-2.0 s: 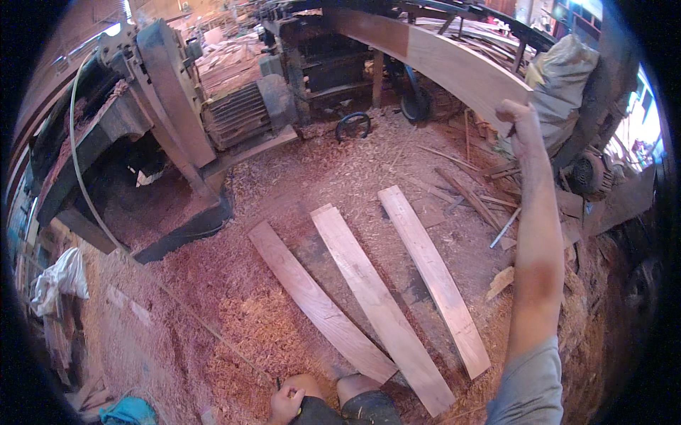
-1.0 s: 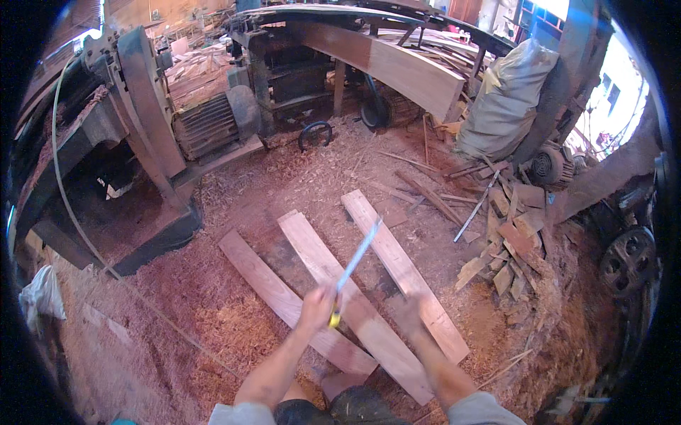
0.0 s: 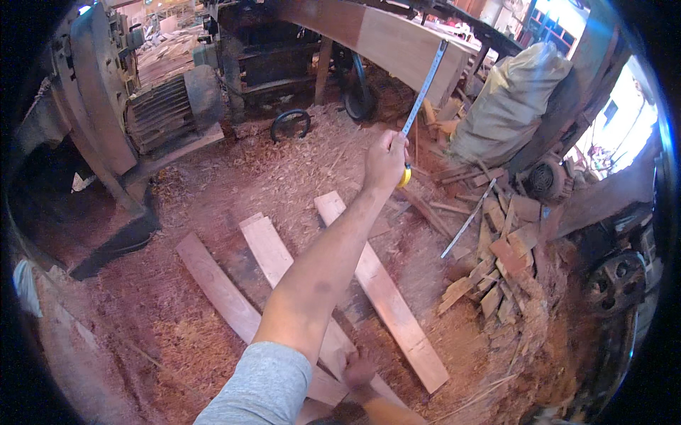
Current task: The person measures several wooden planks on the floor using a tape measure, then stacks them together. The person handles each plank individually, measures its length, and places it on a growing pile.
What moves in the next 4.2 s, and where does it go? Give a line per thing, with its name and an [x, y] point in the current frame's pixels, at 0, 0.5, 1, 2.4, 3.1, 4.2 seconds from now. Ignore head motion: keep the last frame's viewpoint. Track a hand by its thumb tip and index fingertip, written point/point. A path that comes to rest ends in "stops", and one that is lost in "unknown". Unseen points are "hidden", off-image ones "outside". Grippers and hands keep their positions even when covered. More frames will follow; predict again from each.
yellow tape measure: [404, 176] [250, 415] outside [290, 416] outside outside
thick pinkish wooden plank: [381, 289] [381, 289] [375, 302] [365, 339] [357, 337] [380, 378]
left hand: [399, 134]/[403, 144] [245, 386]/[250, 392] [264, 423]/outside [317, 396]/[308, 399] [246, 420]/outside [243, 418]/outside
right hand: [340, 353]/[351, 348] [355, 355]/[364, 349] [435, 376]/[430, 372] [399, 420]/[395, 407] outside/[378, 415] outside

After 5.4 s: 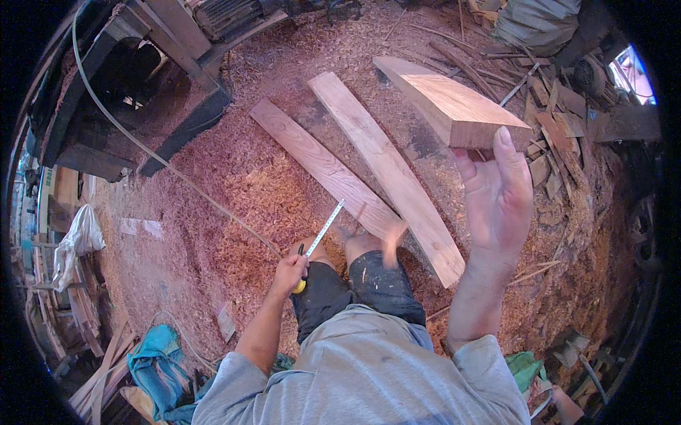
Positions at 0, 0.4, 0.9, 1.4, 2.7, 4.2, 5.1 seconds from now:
yellow tape measure: [299, 286] [300, 286] [305, 283] [268, 300] [193, 300] [249, 338] [234, 313]
thick pinkish wooden plank: [438, 96] [438, 96] [444, 148] stops
orange knotty wooden planks: [145, 227] [145, 227] [145, 227] [145, 227] [145, 227] [219, 300] [229, 297]
left hand: [305, 256]/[308, 267] [305, 258]/[307, 268] [311, 254]/[313, 261] [248, 287]/[255, 287] [191, 299]/[195, 299] [243, 315]/[250, 322] [222, 294]/[229, 296]
right hand: [509, 133]/[494, 114] [505, 139]/[489, 116] [484, 259]/[491, 246] [445, 163]/[449, 151] [202, 241]/[200, 233] [286, 302]/[287, 314] [293, 326]/[301, 321]

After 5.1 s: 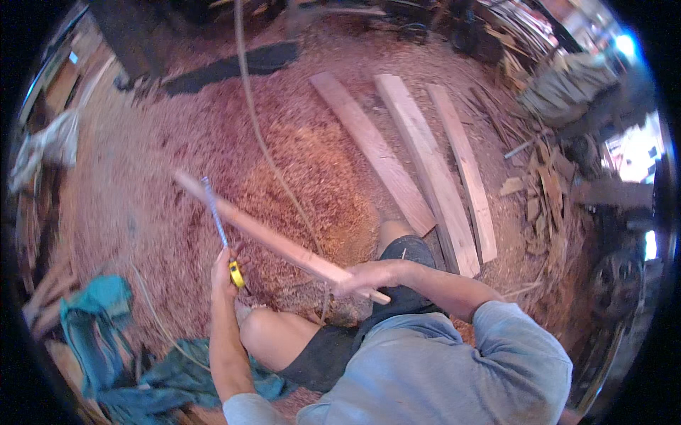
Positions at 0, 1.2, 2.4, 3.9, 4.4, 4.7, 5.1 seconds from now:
yellow tape measure: [236, 275] [305, 258] [371, 276] [410, 199] [428, 251] stops
orange knotty wooden planks: [275, 240] [365, 155] [366, 180] stops
left hand: [229, 247]/[236, 253] [299, 217]/[307, 233] [322, 250]/[329, 246] [364, 298]/[345, 276] [359, 301]/[343, 277] stops
right hand: [343, 292]/[341, 292] [400, 231]/[410, 217] [366, 285]/[361, 265] [404, 194]/[407, 194] [424, 248]/[425, 248] stops

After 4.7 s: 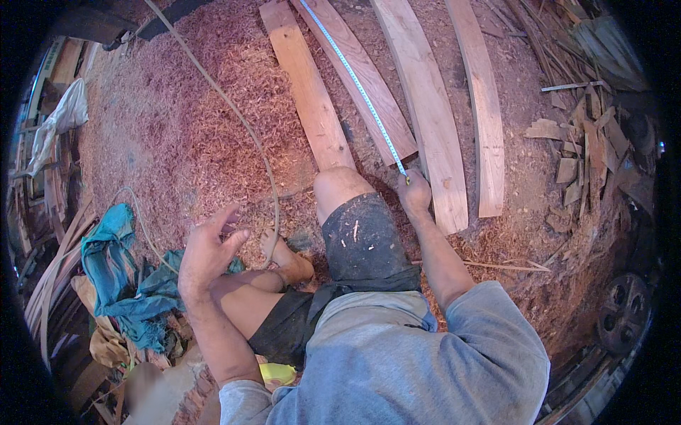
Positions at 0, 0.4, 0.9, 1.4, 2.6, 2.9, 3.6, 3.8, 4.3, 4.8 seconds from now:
yellow tape measure: [406, 180] [406, 180] [335, 197] [274, 231] [212, 213] [209, 211] [222, 203] [231, 195] [402, 90] [410, 101]
long pale wooden plank: [430, 101] [430, 101] [430, 101] [430, 101] [437, 98] [437, 102] [457, 112] [467, 110] [443, 112] [437, 97]
left hand: [246, 235]/[236, 206] [246, 235]/[235, 206] [264, 192]/[257, 176] [262, 169]/[283, 188] [240, 186]/[231, 198] [231, 186]/[223, 195] [241, 167]/[240, 185] [245, 155]/[251, 170] [406, 70]/[410, 76] [410, 84]/[414, 90]
right hand: [403, 175]/[407, 175] [402, 175]/[406, 176] [320, 191]/[319, 188] [389, 165]/[406, 148] [432, 226]/[455, 218] [432, 227]/[455, 219] [475, 223]/[435, 205] [489, 218]/[442, 192] [447, 221]/[399, 194] [433, 216]/[387, 194]

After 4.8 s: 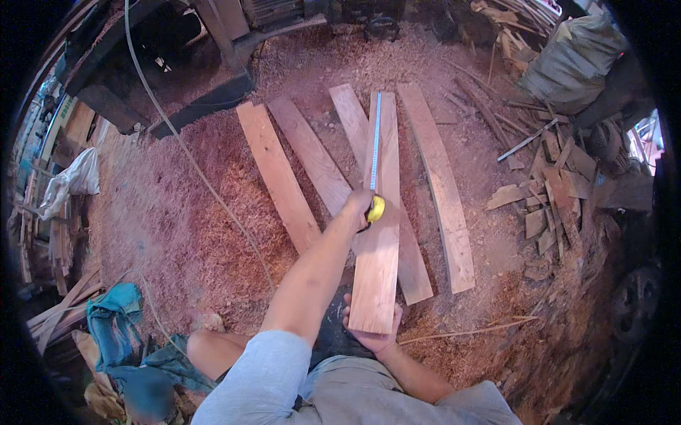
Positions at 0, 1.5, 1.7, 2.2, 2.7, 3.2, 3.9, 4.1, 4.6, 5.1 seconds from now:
yellow tape measure: [375, 209] [323, 329] [331, 325] [347, 328] [391, 263] [383, 241] [434, 95] [424, 57] [388, 114] [273, 212]
long pale wooden plank: [382, 212] [401, 209] [397, 207] [394, 203] [408, 214] [408, 200] [444, 26] [435, 6] outside outside
left hand: [373, 194]/[376, 199] [320, 299]/[329, 305] [329, 294]/[339, 300] [359, 297]/[367, 297] [401, 225]/[402, 234] [392, 195]/[400, 204] [445, 46]/[442, 47] [438, 19]/[436, 18] [397, 72]/[393, 66] [261, 173]/[271, 172]
right hand: [397, 302]/[358, 290] [422, 294]/[411, 287] [415, 300]/[412, 294] [411, 300]/[412, 289] [419, 339]/[433, 316] [455, 305]/[445, 277] [490, 107]/[478, 83] [473, 54]/[464, 39] [525, 36]/[526, 31] [513, 3]/outside

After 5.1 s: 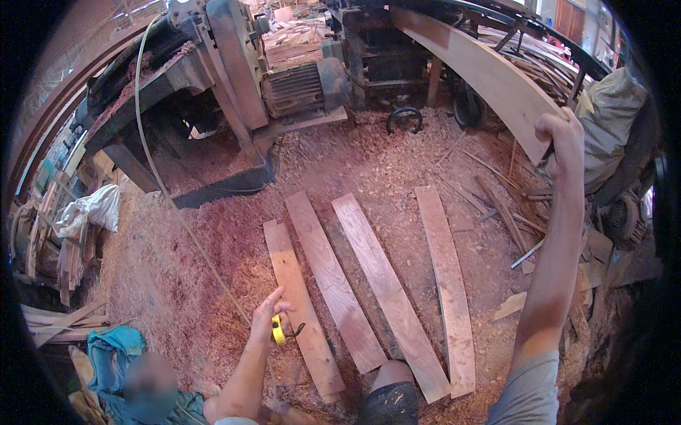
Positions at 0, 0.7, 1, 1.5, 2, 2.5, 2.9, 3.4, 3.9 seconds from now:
yellow tape measure: [279, 330] [272, 370] [279, 397] [308, 409] outside [311, 419] [329, 402] [319, 379] [301, 370]
thick pinkish wooden plank: [450, 287] [450, 287] [450, 287] [450, 287] [450, 287] [463, 286] [451, 298] [429, 315] [417, 320]
long pale wooden plank: [484, 72] [533, 126] hidden hidden hidden hidden hidden hidden hidden
left hand: [269, 297]/[281, 290] [268, 340]/[279, 335] [281, 369]/[290, 365] [330, 391]/[327, 376] [347, 414]/[350, 407] [331, 402]/[329, 408] [350, 383]/[348, 389] [345, 364]/[339, 371] [331, 365]/[322, 368]
right hand: [547, 125]/[550, 118] [539, 101]/[541, 103] [472, 307]/[484, 295] [444, 375]/[439, 373] [403, 386]/[403, 386] [482, 379]/[480, 377] [468, 391]/[460, 383] [418, 411]/[417, 393] [402, 412]/[399, 399]

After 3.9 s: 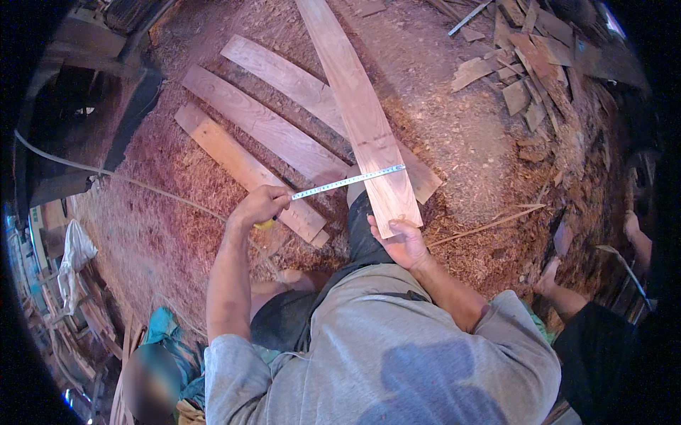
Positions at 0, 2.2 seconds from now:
yellow tape measure: [264, 222] [232, 249]
thick pinkish wooden plank: [362, 112] [348, 102]
left hand: [289, 199]/[284, 208] [240, 239]/[238, 240]
right hand: [392, 223]/[383, 208] [370, 234]/[375, 225]

